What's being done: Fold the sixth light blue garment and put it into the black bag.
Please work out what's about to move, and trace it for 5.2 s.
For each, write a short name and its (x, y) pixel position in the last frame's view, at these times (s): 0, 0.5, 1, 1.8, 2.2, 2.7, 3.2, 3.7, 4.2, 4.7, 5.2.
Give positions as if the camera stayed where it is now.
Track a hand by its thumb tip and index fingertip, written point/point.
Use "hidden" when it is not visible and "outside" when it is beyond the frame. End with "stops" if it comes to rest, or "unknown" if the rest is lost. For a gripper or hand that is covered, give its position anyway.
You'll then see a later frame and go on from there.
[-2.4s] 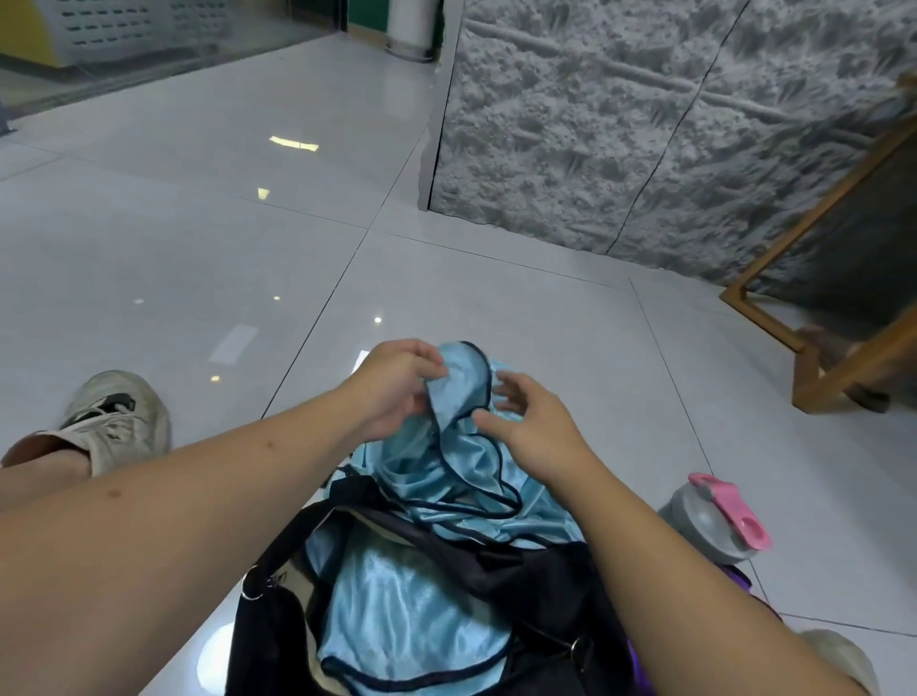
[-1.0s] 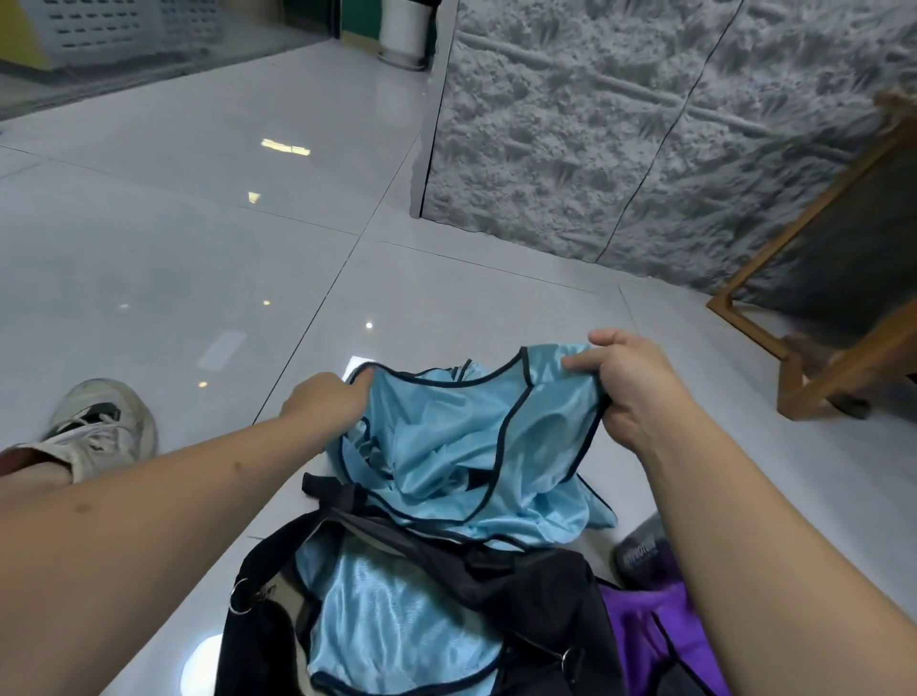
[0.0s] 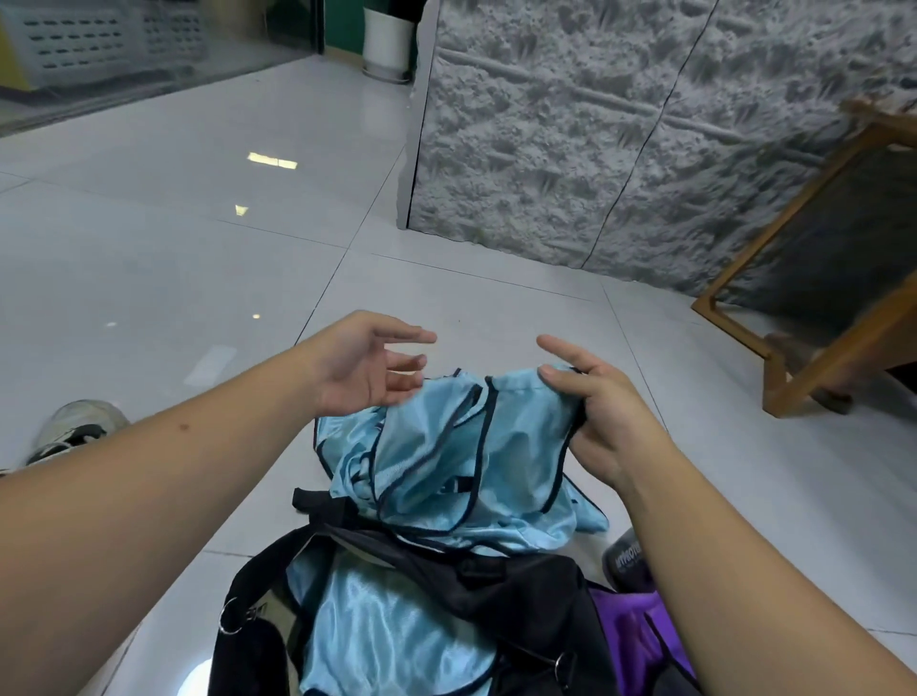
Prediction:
light blue satin vest with black trim: (480, 452) (478, 458) (474, 463) (470, 462) (473, 462) (507, 426) (533, 302) (530, 346) (535, 368) (558, 367) (582, 365)
left hand: (424, 338)/(440, 346) (412, 489)/(341, 506) (409, 407)/(404, 427) (422, 382)/(443, 369) (415, 384)/(434, 370) (450, 231)/(439, 253) outside outside (517, 119)/(495, 114) (642, 61)/(624, 123) outside/(790, 133)
right hand: (535, 377)/(532, 344) (529, 393)/(526, 340) (518, 395)/(511, 361) (532, 397)/(524, 367) (545, 389)/(538, 392) (639, 231)/(634, 254) outside (836, 62)/(849, 114) (713, 143)/(728, 154) (631, 103)/(628, 141) (692, 110)/(690, 110)

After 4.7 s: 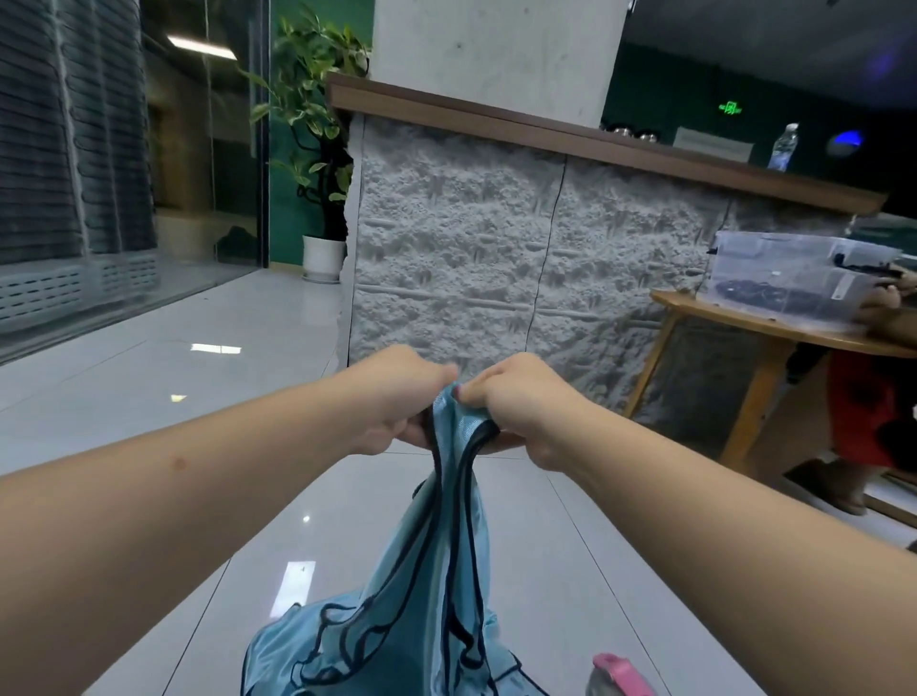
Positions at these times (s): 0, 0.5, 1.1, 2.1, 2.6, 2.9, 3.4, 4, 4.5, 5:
light blue satin vest with black trim: (437, 588) (441, 594) (457, 559) (467, 554) (428, 526) (435, 524) (411, 538) (410, 514) (410, 550) (450, 581)
left hand: (454, 371)/(455, 400) (483, 299)/(535, 417) (409, 493)/(467, 464) (456, 486)/(415, 470) (451, 414)/(443, 392) (410, 444)/(451, 403) (421, 425)/(464, 411) (418, 368)/(425, 373) (383, 395)/(401, 392) (410, 448)/(428, 408)
right hand: (454, 394)/(462, 408) (484, 402)/(484, 401) (524, 375)/(513, 371) (560, 345)/(558, 334) (610, 300)/(594, 293) (615, 309)/(591, 294) (540, 385)/(527, 364) (533, 497)/(440, 510) (480, 483)/(461, 469) (498, 485)/(494, 482)

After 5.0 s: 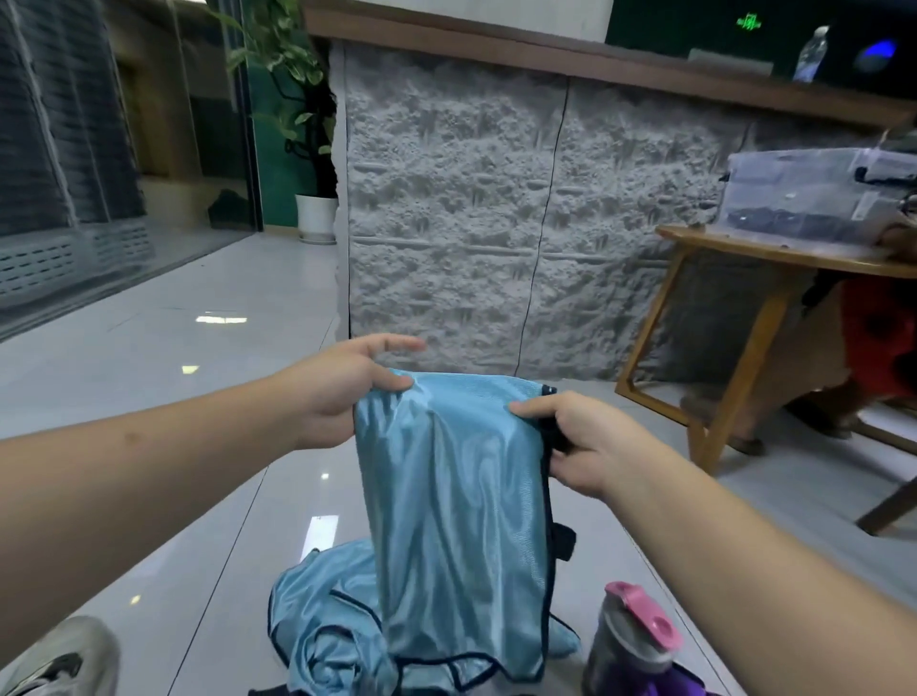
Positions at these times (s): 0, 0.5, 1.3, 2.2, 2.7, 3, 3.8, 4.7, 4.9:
light blue satin vest with black trim: (458, 517) (482, 497) (466, 499) (435, 493) (441, 475) (455, 488) (441, 464) (454, 465) (442, 464)
left hand: (410, 388)/(428, 347) (412, 402)/(419, 369) (412, 429)/(404, 412) (394, 396)/(367, 400) (385, 311)/(408, 340) (414, 373)/(437, 399) (377, 403)/(386, 409) (411, 456)/(388, 446) (407, 434)/(382, 429)
right hand: (504, 422)/(500, 420) (534, 408)/(535, 404) (514, 424)/(542, 406) (509, 436)/(528, 433) (520, 351)/(507, 362) (525, 354)/(528, 378) (501, 417)/(542, 381) (505, 424)/(549, 336) (519, 445)/(520, 370)

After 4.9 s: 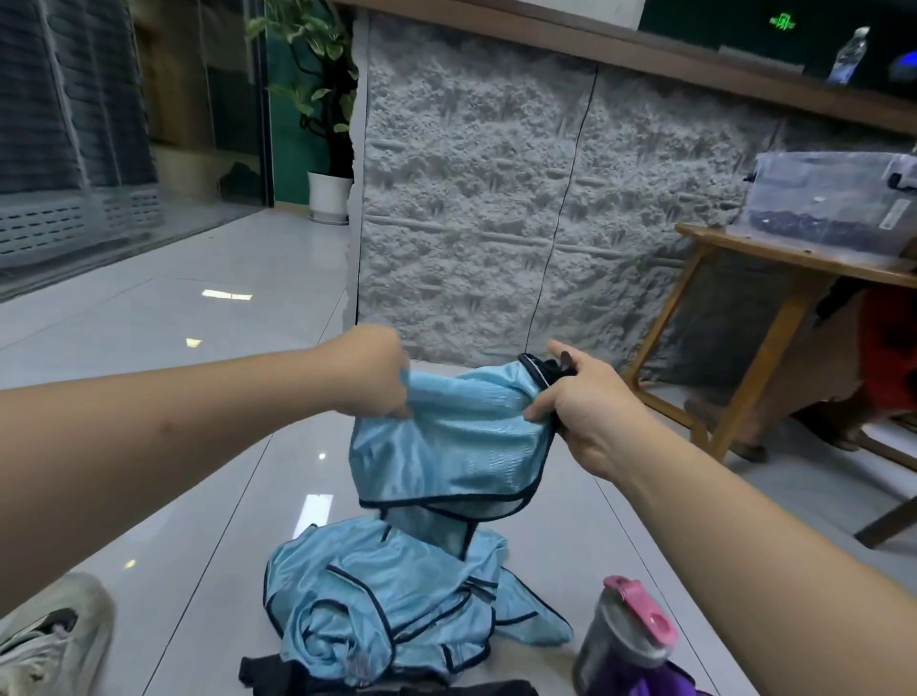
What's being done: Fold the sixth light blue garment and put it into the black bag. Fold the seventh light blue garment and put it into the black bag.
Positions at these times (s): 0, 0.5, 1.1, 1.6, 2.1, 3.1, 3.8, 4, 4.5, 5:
light blue satin vest with black trim: (451, 445) (409, 527) (384, 592) outside outside outside outside outside stops
light blue satin vest with black trim: (387, 606) (387, 606) (387, 606) (387, 606) (387, 606) (387, 606) (387, 606) (387, 606) (387, 606) (354, 592)
left hand: (417, 412)/(392, 405) (417, 428)/(415, 423) (349, 538)/(350, 538) outside outside outside outside outside (406, 599)/(419, 593) (332, 591)/(341, 582)
right hand: (531, 431)/(535, 356) (373, 488)/(393, 448) (469, 592)/(465, 584) outside outside outside outside outside (447, 631)/(432, 616) (376, 612)/(393, 607)

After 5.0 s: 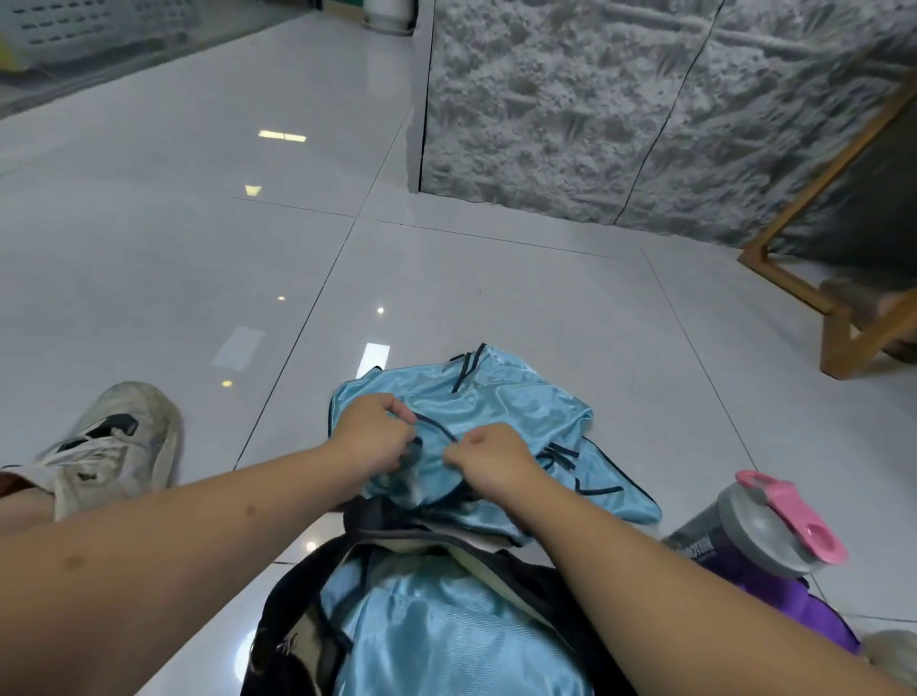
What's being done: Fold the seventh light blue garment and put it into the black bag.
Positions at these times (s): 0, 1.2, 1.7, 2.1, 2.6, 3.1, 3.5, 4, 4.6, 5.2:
light blue satin vest with black trim: (437, 452) (510, 453) (533, 420) (572, 397) (573, 387) (602, 370) (617, 338) (610, 303) (552, 372) (500, 362)
left hand: (401, 438)/(410, 431) (585, 353)/(593, 409) (587, 315)/(608, 362) (546, 306)/(567, 385) (595, 389)/(562, 397) (495, 408)/(515, 421) (490, 403)/(532, 357) (545, 237)/(558, 325) (604, 115)/(624, 135) (508, 65)/(536, 76)
right hand: (450, 466)/(472, 466) (573, 415)/(554, 396) (584, 382)/(569, 390) (659, 321)/(617, 309) (628, 318)/(620, 283) (697, 270)/(690, 232) (735, 186)/(690, 172) (735, 98)/(688, 80) (642, 198)/(573, 262) (572, 416)/(580, 436)

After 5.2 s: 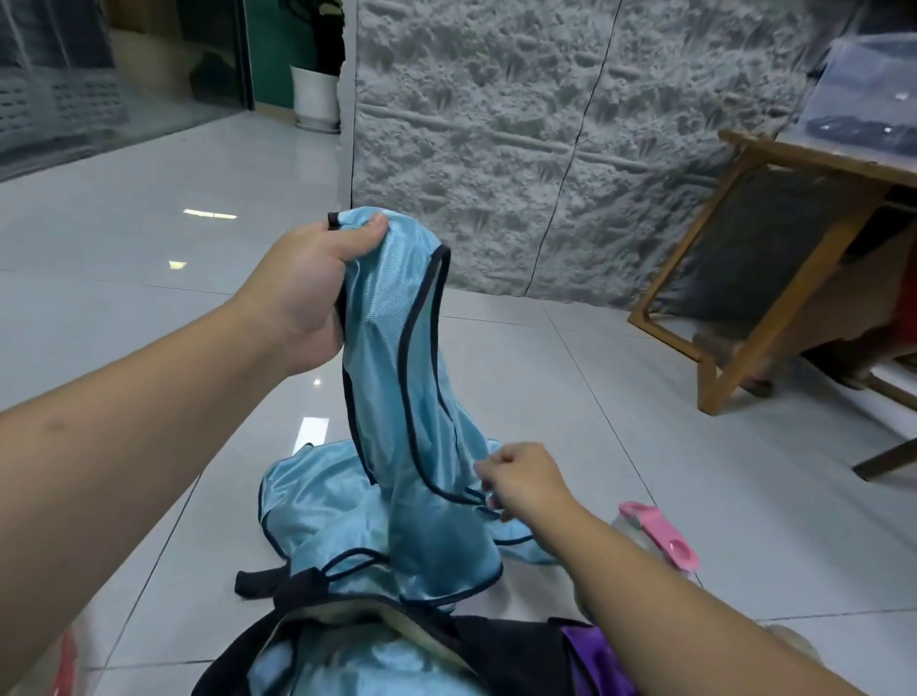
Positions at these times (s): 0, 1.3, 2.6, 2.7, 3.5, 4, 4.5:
light blue satin vest with black trim: (415, 431) (458, 508) (476, 390) (471, 365) (451, 367) (473, 377) (486, 337)
left hand: (388, 226)/(408, 233) (474, 432)/(482, 431) (395, 115)/(364, 132) outside/(309, 22) outside/(313, 10) outside/(514, 91) (444, 168)/(476, 144)
right hand: (479, 471)/(487, 488) (478, 421)/(478, 433) (622, 185)/(623, 205) (664, 106)/(703, 122) (611, 38)/(609, 102) outside/(540, 71) (599, 83)/(563, 98)

